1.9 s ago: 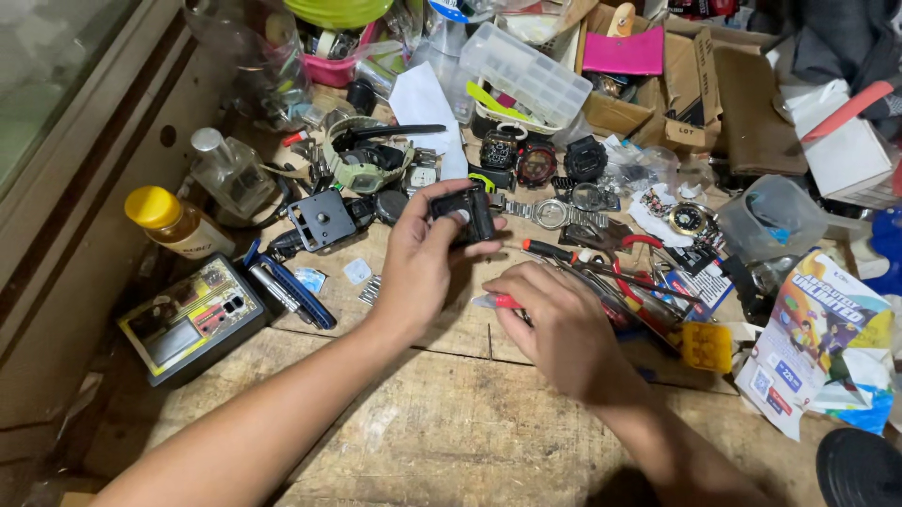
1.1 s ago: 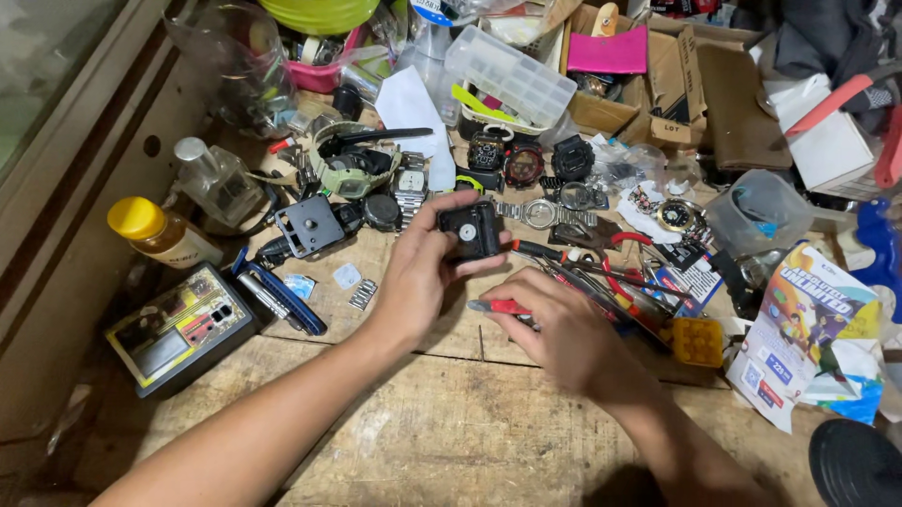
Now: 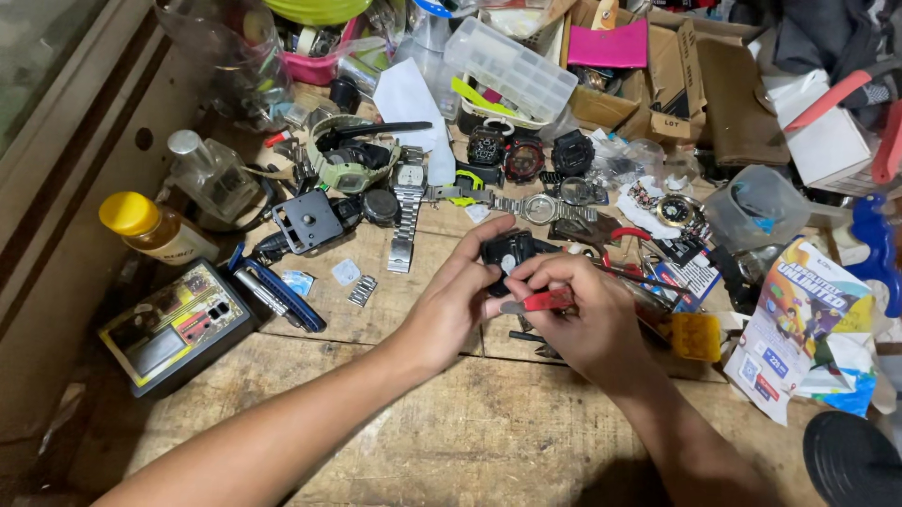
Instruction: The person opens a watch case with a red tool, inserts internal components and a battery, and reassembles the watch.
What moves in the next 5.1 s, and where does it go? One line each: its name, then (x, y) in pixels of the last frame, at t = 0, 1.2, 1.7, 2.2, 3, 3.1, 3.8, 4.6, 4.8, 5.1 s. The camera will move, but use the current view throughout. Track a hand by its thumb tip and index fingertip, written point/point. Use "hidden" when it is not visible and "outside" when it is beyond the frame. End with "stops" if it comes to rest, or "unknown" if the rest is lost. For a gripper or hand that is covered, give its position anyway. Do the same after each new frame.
black square clock movement case: (510, 259) (506, 257) (503, 258) (466, 223) (508, 259) (508, 260) (518, 266) (510, 260) stops
red-handled tool: (540, 301) (549, 305) (553, 306) (518, 313) (567, 273) (566, 273) (567, 271) (555, 306) (548, 312) (545, 313)
left hand: (490, 276)/(511, 221) (501, 274)/(508, 212) (499, 281)/(505, 211) (464, 239)/(473, 186) (503, 276)/(526, 219) (503, 277)/(526, 220) (511, 287)/(535, 232) (494, 269)/(515, 217) (490, 272)/(512, 220) (493, 292)/(522, 220)
right hand: (511, 281)/(530, 283) (518, 290)/(520, 250) (527, 292)/(528, 260) (498, 308)/(497, 293) (523, 285)/(519, 276) (522, 285)/(519, 275) (521, 278)/(540, 266) (521, 282)/(510, 267) (521, 282)/(512, 265) (530, 280)/(517, 271)

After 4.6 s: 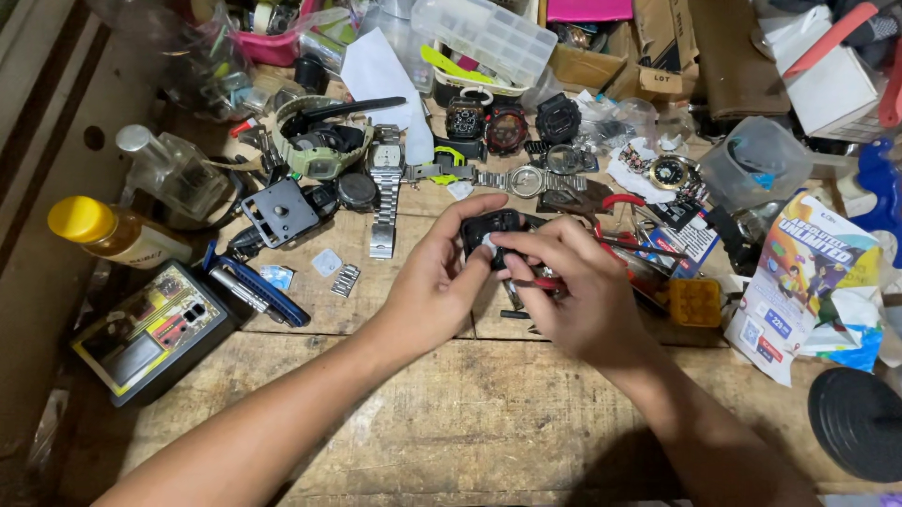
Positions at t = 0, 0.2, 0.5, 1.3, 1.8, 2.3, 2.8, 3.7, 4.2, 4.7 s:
black square clock movement case: (492, 237) (487, 236) (494, 234) (494, 241) (498, 237) (475, 219) (468, 215) (463, 222) (478, 225) (502, 239)
red-handled tool: (540, 283) (533, 289) (531, 291) (531, 295) (532, 294) (580, 285) (583, 291) (578, 265) (583, 257) (556, 286)
small white gear: (490, 239) (485, 237) (493, 235) (492, 242) (496, 241) (473, 222) (465, 218) (462, 224) (476, 225) (499, 239)
copper coil assembly: hidden hidden hidden hidden hidden (531, 251) (531, 251) (533, 251) (541, 231) (516, 228)
left hand: (475, 248)/(494, 191) (472, 251)/(492, 194) (476, 272)/(502, 194) (471, 274)/(498, 195) (491, 277)/(513, 199) (468, 256)/(480, 184) (465, 253)/(474, 179) (458, 253)/(461, 161) (466, 249)/(466, 162) (483, 284)/(493, 184)
right hand: (503, 260)/(490, 245) (504, 259)/(493, 243) (512, 257)/(499, 248) (519, 260)/(503, 248) (523, 270)/(500, 232) (538, 275)/(532, 274) (546, 294)/(543, 295) (540, 265)/(553, 255) (555, 241)/(557, 241) (524, 250)/(538, 245)

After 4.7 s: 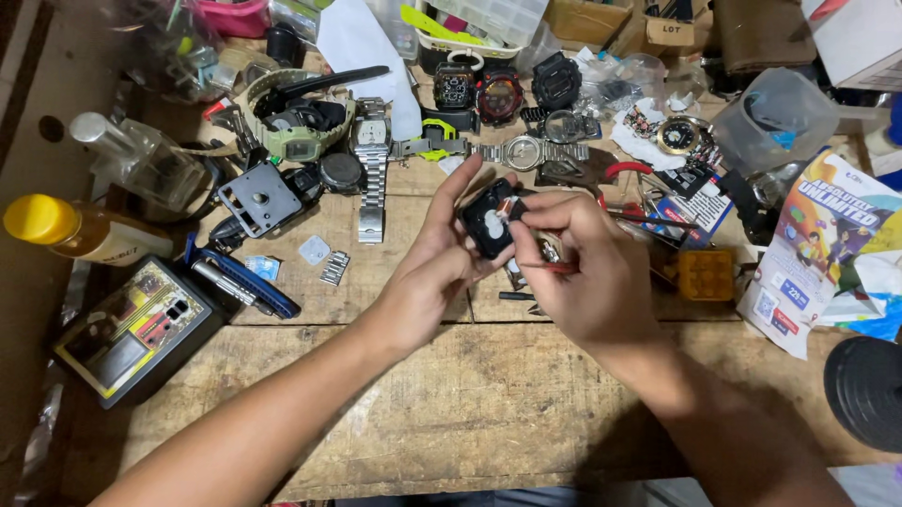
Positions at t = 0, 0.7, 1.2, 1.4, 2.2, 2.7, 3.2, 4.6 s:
red-handled tool: (554, 268) (541, 276) (536, 279) (532, 281) (552, 270) (631, 212) (588, 243) (545, 278)
copper coil assembly: (509, 207) (488, 214) (486, 216) (484, 214) (489, 213) (546, 187) (503, 207) (482, 215)
left hand: (476, 268)/(484, 158) (475, 272)/(484, 159) (478, 276)/(487, 158) (480, 275)/(486, 157) (479, 249)/(485, 160) (476, 245)/(485, 162) (484, 258)/(496, 166) (498, 235)/(503, 169)
right hand: (519, 229)/(534, 224) (493, 238)/(513, 230) (492, 233)/(508, 223) (491, 234)/(505, 221) (501, 234)/(512, 221) (563, 198)/(557, 204) (521, 224)/(526, 232) (500, 242)/(511, 242)

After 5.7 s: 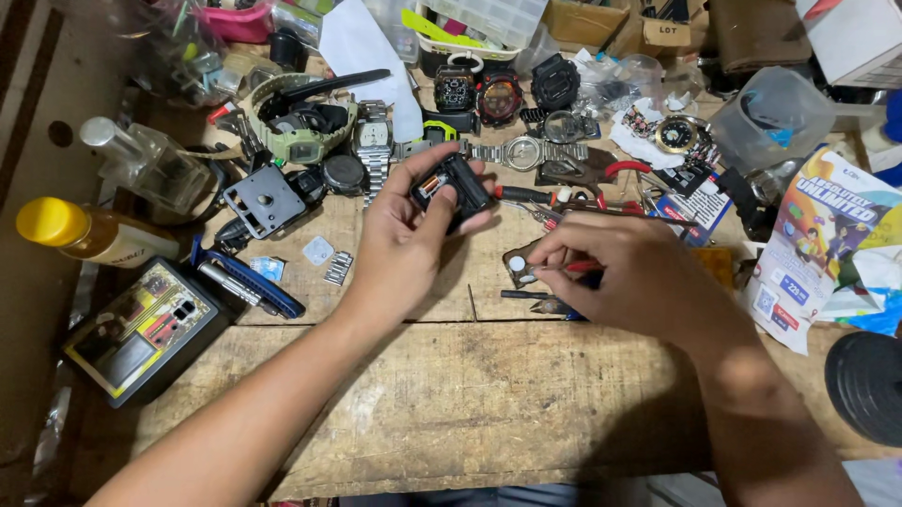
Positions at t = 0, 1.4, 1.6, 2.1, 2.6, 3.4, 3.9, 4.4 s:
black square clock movement case: (451, 190) (473, 205) (475, 206) (490, 219) stops
red-handled tool: (576, 266) (539, 270) (541, 267) (546, 258) (535, 264) (544, 260) (535, 266) (545, 259)
copper coil assembly: (433, 184) (455, 196) (459, 197) (477, 210) stops
round white gear: (517, 263) hidden hidden (502, 232) stops
left hand: (457, 200)/(464, 150) (461, 228)/(476, 162) (462, 227)/(479, 163) (476, 239)/(499, 172) stops
right hand: (542, 274)/(536, 268) (519, 272)/(526, 263) (521, 272)/(526, 263) (510, 254)/(514, 237) (506, 267)/(514, 247) (509, 257)/(509, 239) (508, 263)/(513, 246) (509, 258)/(508, 236)

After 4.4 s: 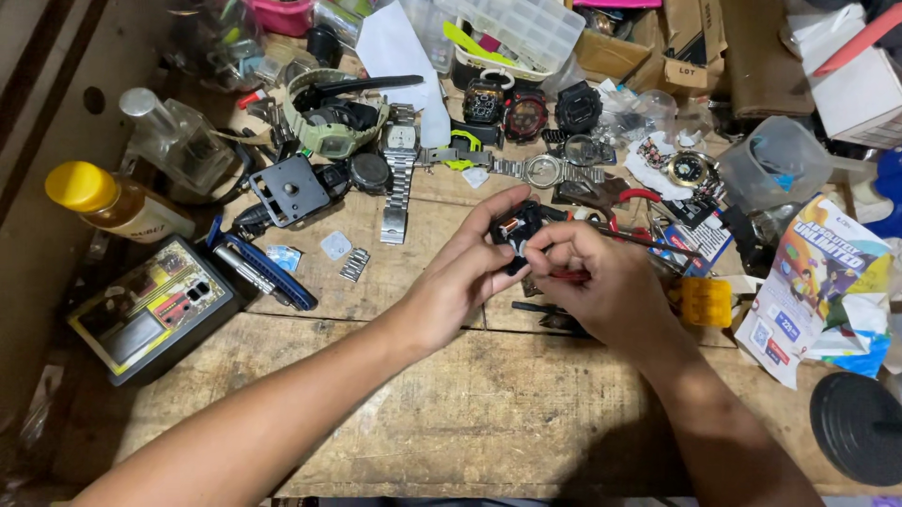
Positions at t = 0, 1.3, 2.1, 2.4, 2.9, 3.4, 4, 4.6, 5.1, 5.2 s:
black square clock movement case: (517, 234) (506, 222) (526, 247) (527, 249) (526, 249) (520, 243) (512, 233) (519, 241) stops
red-handled tool: (567, 276) (577, 279) (585, 267) (573, 272) (568, 277) (599, 272) (597, 273) (602, 249) (586, 251) (585, 250)
copper coil assembly: (510, 225) (492, 211) (520, 237) (521, 240) (519, 241) (509, 233) (496, 220) (507, 227) stops
round white gear: (521, 248) (502, 234) (526, 261) (529, 264) (526, 264) (519, 255) (509, 244) (517, 255) stops
left hand: (509, 252)/(530, 193) (498, 247)/(516, 180) (514, 270)/(541, 205) (521, 273)/(544, 207) (519, 274)/(545, 206) (514, 264)/(533, 202) (497, 232)/(522, 190) (508, 243)/(536, 194) (493, 234)/(530, 195) (493, 233)/(530, 194)
right hand: (530, 272)/(532, 251) (568, 283)/(569, 287) (549, 264)/(551, 250) (541, 270)/(544, 256) (537, 271)/(542, 258) (549, 252)/(548, 235) (558, 279)/(561, 268) (552, 263)/(553, 262) (542, 266)/(542, 260) (541, 267)/(541, 259)

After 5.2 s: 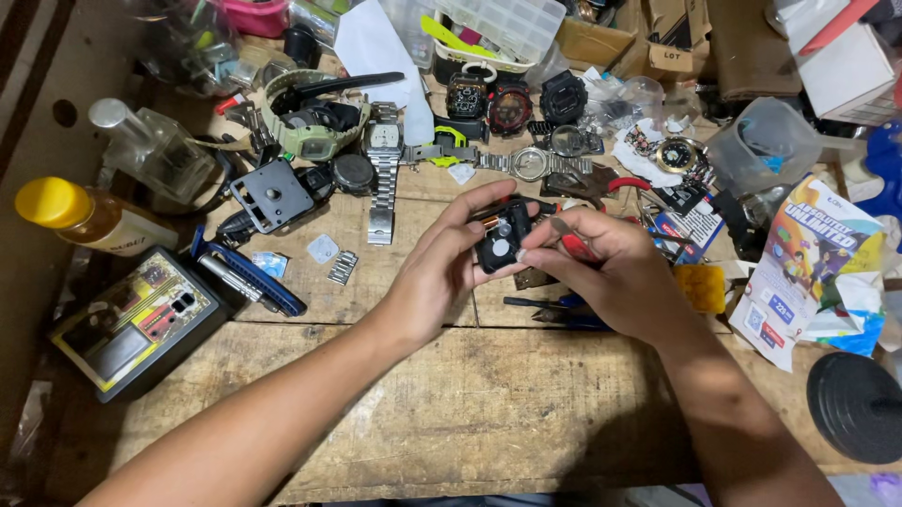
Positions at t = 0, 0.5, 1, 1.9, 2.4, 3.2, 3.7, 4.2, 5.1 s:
black square clock movement case: (500, 235) (506, 240) (492, 225) (500, 232) (497, 231) (498, 230) (470, 204) stops
red-handled tool: (572, 242) (572, 251) (552, 276) (536, 288) (540, 285) (538, 286) (597, 270) (590, 270) (576, 251)
copper coil assembly: (490, 223) (498, 228) (479, 214) (486, 220) (484, 218) (485, 219) (454, 195) (453, 198) (448, 200)
round white gear: (500, 246) (505, 254) (492, 238) (499, 246) (497, 244) (497, 243) (469, 219) stops
small white gear: (520, 255) (512, 245) (495, 226) (500, 236) (498, 232) (500, 232) (471, 209) stops
translucent brown cover plate: (533, 277) (533, 277) (533, 277) (533, 277) (533, 277) (533, 277) (533, 277) (538, 270) (519, 239)
left hand: (478, 230)/(514, 188) (491, 241)/(525, 193) (469, 226)/(498, 182) (479, 236)/(510, 187) (477, 232)/(505, 186) (480, 231)/(507, 185) (455, 215)/(475, 161) stops
right hand: (529, 261)/(529, 253) (517, 253)/(530, 241) (529, 258)/(505, 235) (520, 260)/(501, 237) (529, 262)/(509, 236) (530, 262)/(512, 236) (561, 269)/(555, 265) (565, 286)/(561, 276) (539, 257)/(541, 251)

